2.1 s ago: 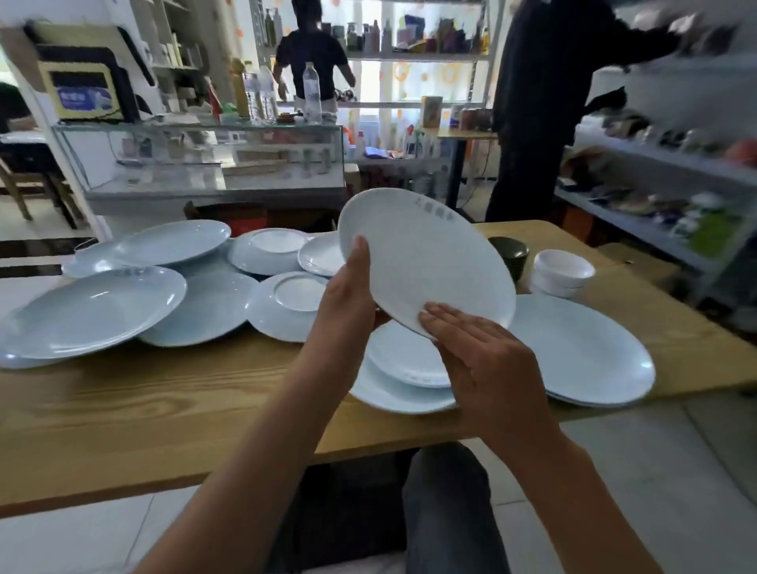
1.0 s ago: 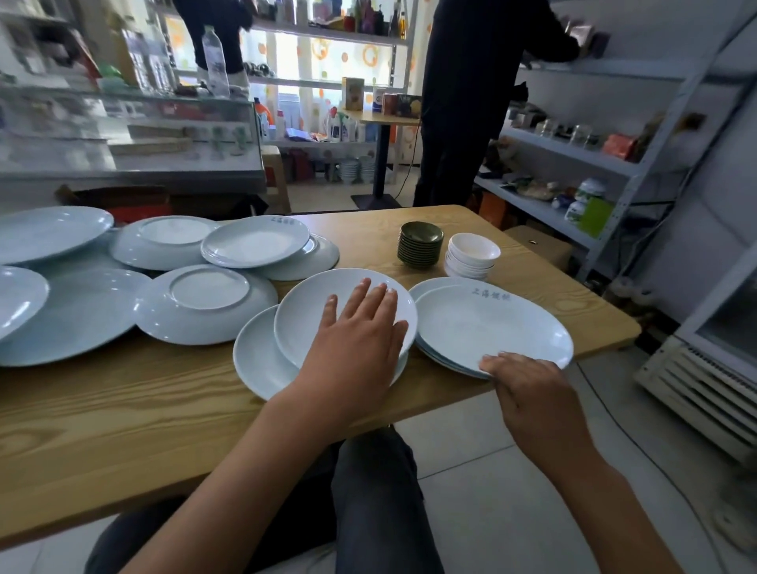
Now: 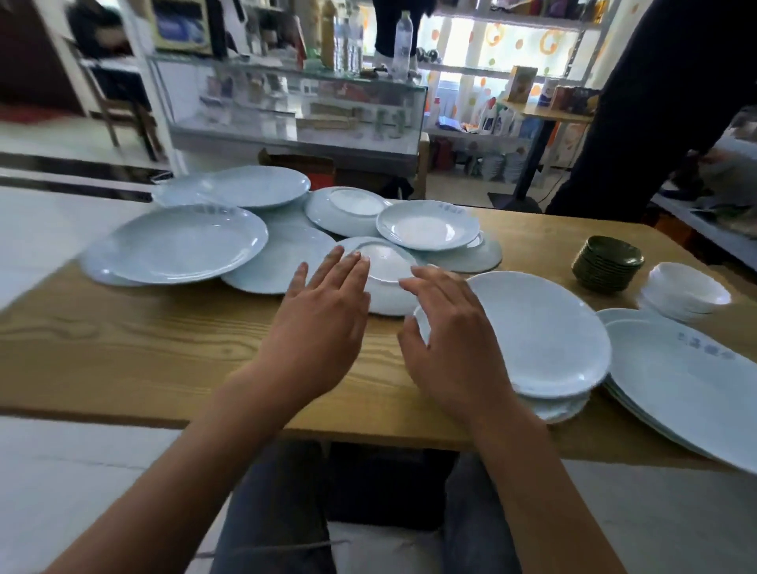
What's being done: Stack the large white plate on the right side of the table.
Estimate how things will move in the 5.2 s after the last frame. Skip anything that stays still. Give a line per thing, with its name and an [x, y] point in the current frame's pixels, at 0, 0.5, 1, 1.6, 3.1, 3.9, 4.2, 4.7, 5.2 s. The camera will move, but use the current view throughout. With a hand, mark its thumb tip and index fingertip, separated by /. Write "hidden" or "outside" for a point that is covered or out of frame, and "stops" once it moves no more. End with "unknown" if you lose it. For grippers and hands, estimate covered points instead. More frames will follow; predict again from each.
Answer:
large white oval plate: [181, 244] [181, 244] [181, 241] [245, 192] [715, 373] [684, 369] [680, 371] [648, 356] [648, 356]
left hand: [369, 291]/[369, 248] [179, 293]/[160, 252] [192, 283]/[192, 284] [245, 249]/[242, 241] [620, 357]/[616, 321] [596, 368]/[587, 331] [598, 360]/[589, 322] [497, 311]/[497, 262] [331, 295]/[334, 254]
right hand: [406, 318]/[403, 278] [269, 310]/[263, 261] [287, 316]/[283, 267] [295, 271]/[286, 204] [729, 447]/[720, 415] [705, 421]/[672, 389] [682, 410]/[657, 381] [534, 320]/[532, 271] [373, 287]/[371, 245]

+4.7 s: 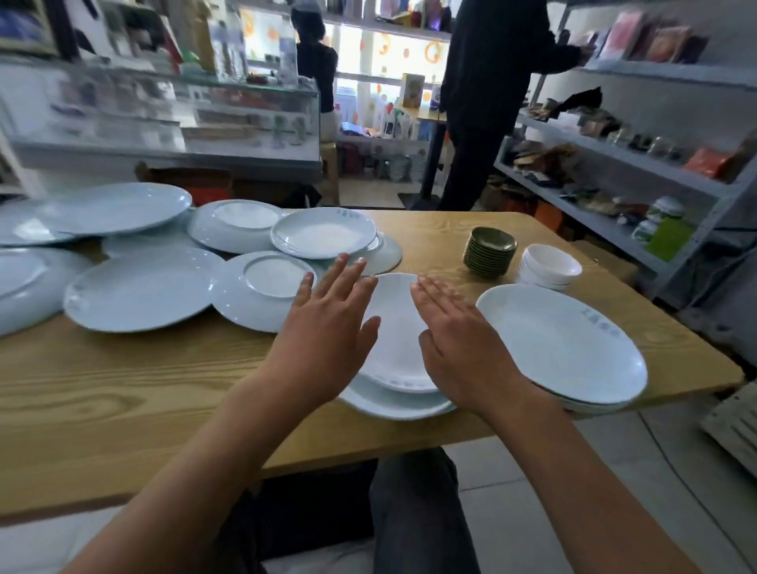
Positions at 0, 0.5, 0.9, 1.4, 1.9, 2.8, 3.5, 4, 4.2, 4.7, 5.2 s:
large white plate: [144, 288] [144, 288] [144, 288] [140, 305] [102, 324] [302, 283] [397, 352] stops
round white plate: [267, 289] [267, 289] [267, 289] [267, 289] [267, 289] [267, 289] [267, 289] [267, 289] [267, 289] [269, 304] [165, 358]
left hand: [381, 313]/[377, 264] [211, 322]/[209, 276] [155, 331]/[144, 295] [127, 349]/[133, 328] [69, 383]/[86, 375] [272, 345]/[268, 277] [310, 345]/[335, 276] [292, 334]/[309, 274] [281, 330]/[293, 275] [286, 320]/[283, 297] [204, 397]/[189, 351]
right hand: [417, 316]/[410, 269] [254, 307]/[248, 262] [188, 312]/[180, 268] [190, 352]/[185, 304] [185, 344]/[175, 295] [333, 343]/[322, 326] [431, 403]/[415, 395] [423, 406]/[390, 353] [397, 372]/[371, 326] [329, 315]/[312, 276] [199, 323]/[188, 278]

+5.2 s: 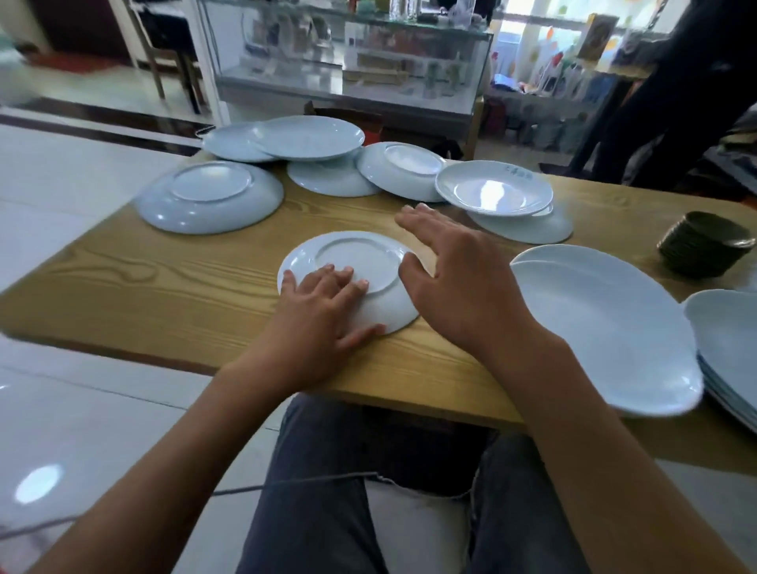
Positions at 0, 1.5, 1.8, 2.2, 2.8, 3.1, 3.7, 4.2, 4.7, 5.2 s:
round white plate: [352, 279] [452, 227] [518, 191] [598, 243] [601, 283] [594, 288] [532, 270] stops
large white oval plate: [209, 196] [209, 196] [209, 196] [209, 196] [209, 196] [209, 196] [209, 196] [213, 196] [221, 235] [206, 312]
left hand: [383, 324]/[365, 278] [411, 180]/[429, 196] [467, 145]/[481, 157] [542, 199]/[523, 189] [514, 235]/[516, 192] [488, 251]/[501, 202] [287, 258]/[296, 218] [256, 220]/[228, 178] [261, 266]/[231, 242] [210, 409]/[214, 330]
right hand: [401, 252]/[396, 207] [405, 404]/[477, 228] [509, 320]/[497, 250] [610, 332]/[593, 291] [616, 332]/[576, 305] [580, 306]/[551, 291] [336, 262]/[336, 261] [307, 239]/[314, 222] [316, 247]/[319, 223] [333, 280]/[336, 254]

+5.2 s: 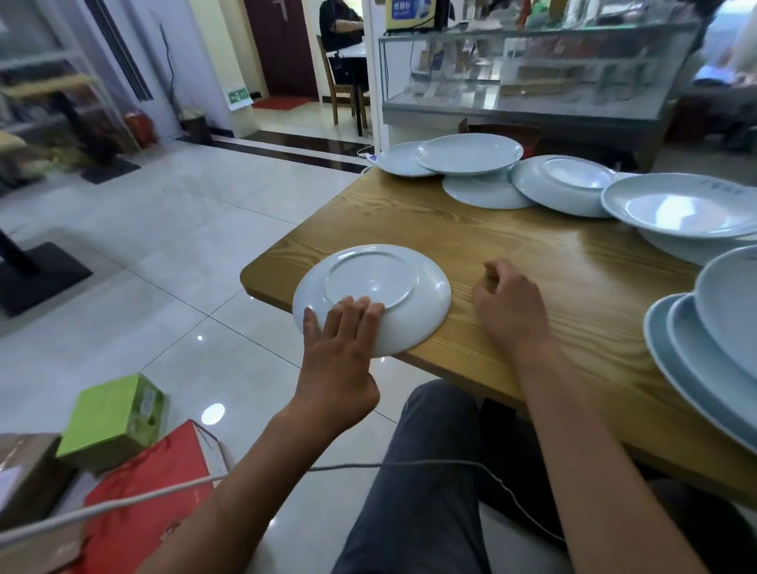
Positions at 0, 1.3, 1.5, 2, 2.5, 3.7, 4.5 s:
large white oval plate: [371, 297] outside outside outside outside outside outside
small white plate: [684, 204] [684, 204] [684, 204] [684, 204] [684, 204] [684, 204] [689, 182]
left hand: [368, 373]/[380, 311] [735, 175]/[749, 179] outside outside outside [621, 241]/[638, 203] [668, 205]/[651, 190]
right hand: [481, 284]/[486, 261] outside outside outside outside outside outside

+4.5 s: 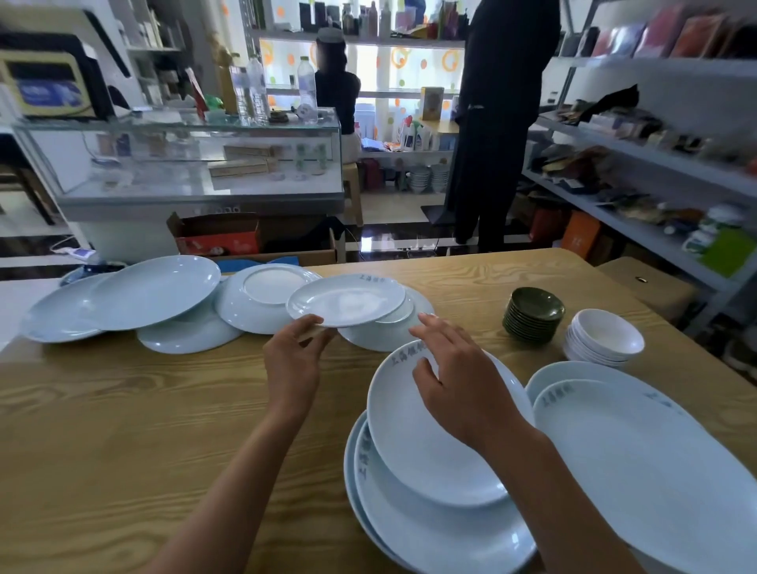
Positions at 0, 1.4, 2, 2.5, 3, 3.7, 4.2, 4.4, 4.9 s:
small white plate: [345, 299] [451, 459] [452, 479] stops
small white plate: [390, 320] [390, 320] [390, 320] [390, 320] [383, 314] [393, 297] [415, 267] [449, 268] [459, 331]
left hand: [334, 331]/[321, 316] [363, 395]/[383, 346] [353, 353]/[369, 321] [373, 341]/[369, 318] [390, 358]/[391, 320] [387, 341]/[387, 312] [389, 271]/[372, 197] [417, 296]/[424, 244] [446, 382]/[458, 358]
right hand: [417, 356]/[408, 322] [479, 554]/[444, 525] [495, 469]/[454, 423] [429, 313]/[415, 296] [424, 312]/[432, 315] [415, 287]/[413, 287] [444, 284]/[443, 283] [470, 295]/[462, 284] [540, 375]/[488, 339]

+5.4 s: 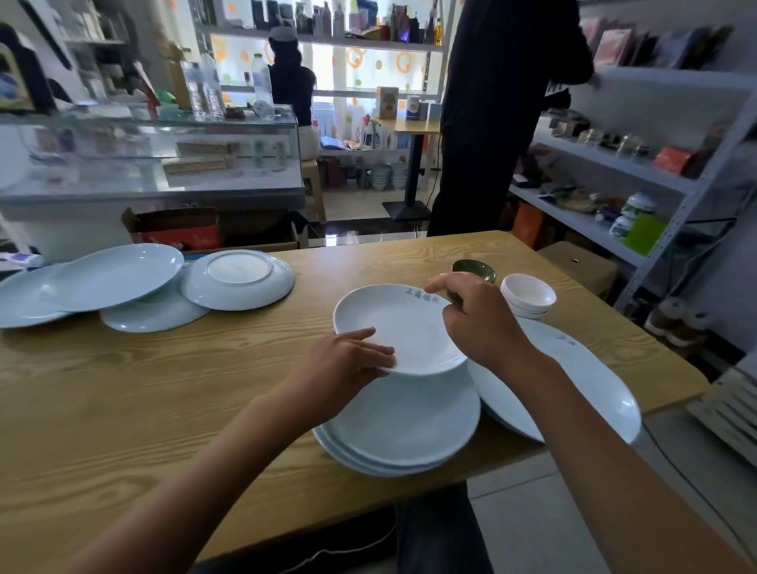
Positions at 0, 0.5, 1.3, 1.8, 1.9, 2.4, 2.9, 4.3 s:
round white plate: [238, 279] [238, 279] [238, 279] [228, 274] [230, 276] [231, 267] [257, 233] [559, 351]
left hand: [384, 373]/[396, 357] [389, 393]/[398, 374] [218, 313]/[211, 290] [191, 329]/[183, 285] [190, 330]/[181, 285] [201, 323]/[190, 277] [225, 327]/[213, 275] [509, 360]/[516, 294]
right hand: [454, 307]/[427, 287] [412, 297]/[391, 283] [268, 291]/[259, 274] [237, 315]/[230, 263] [232, 314]/[228, 262] [238, 272]/[233, 256] [298, 241]/[284, 229] [664, 352]/[642, 359]

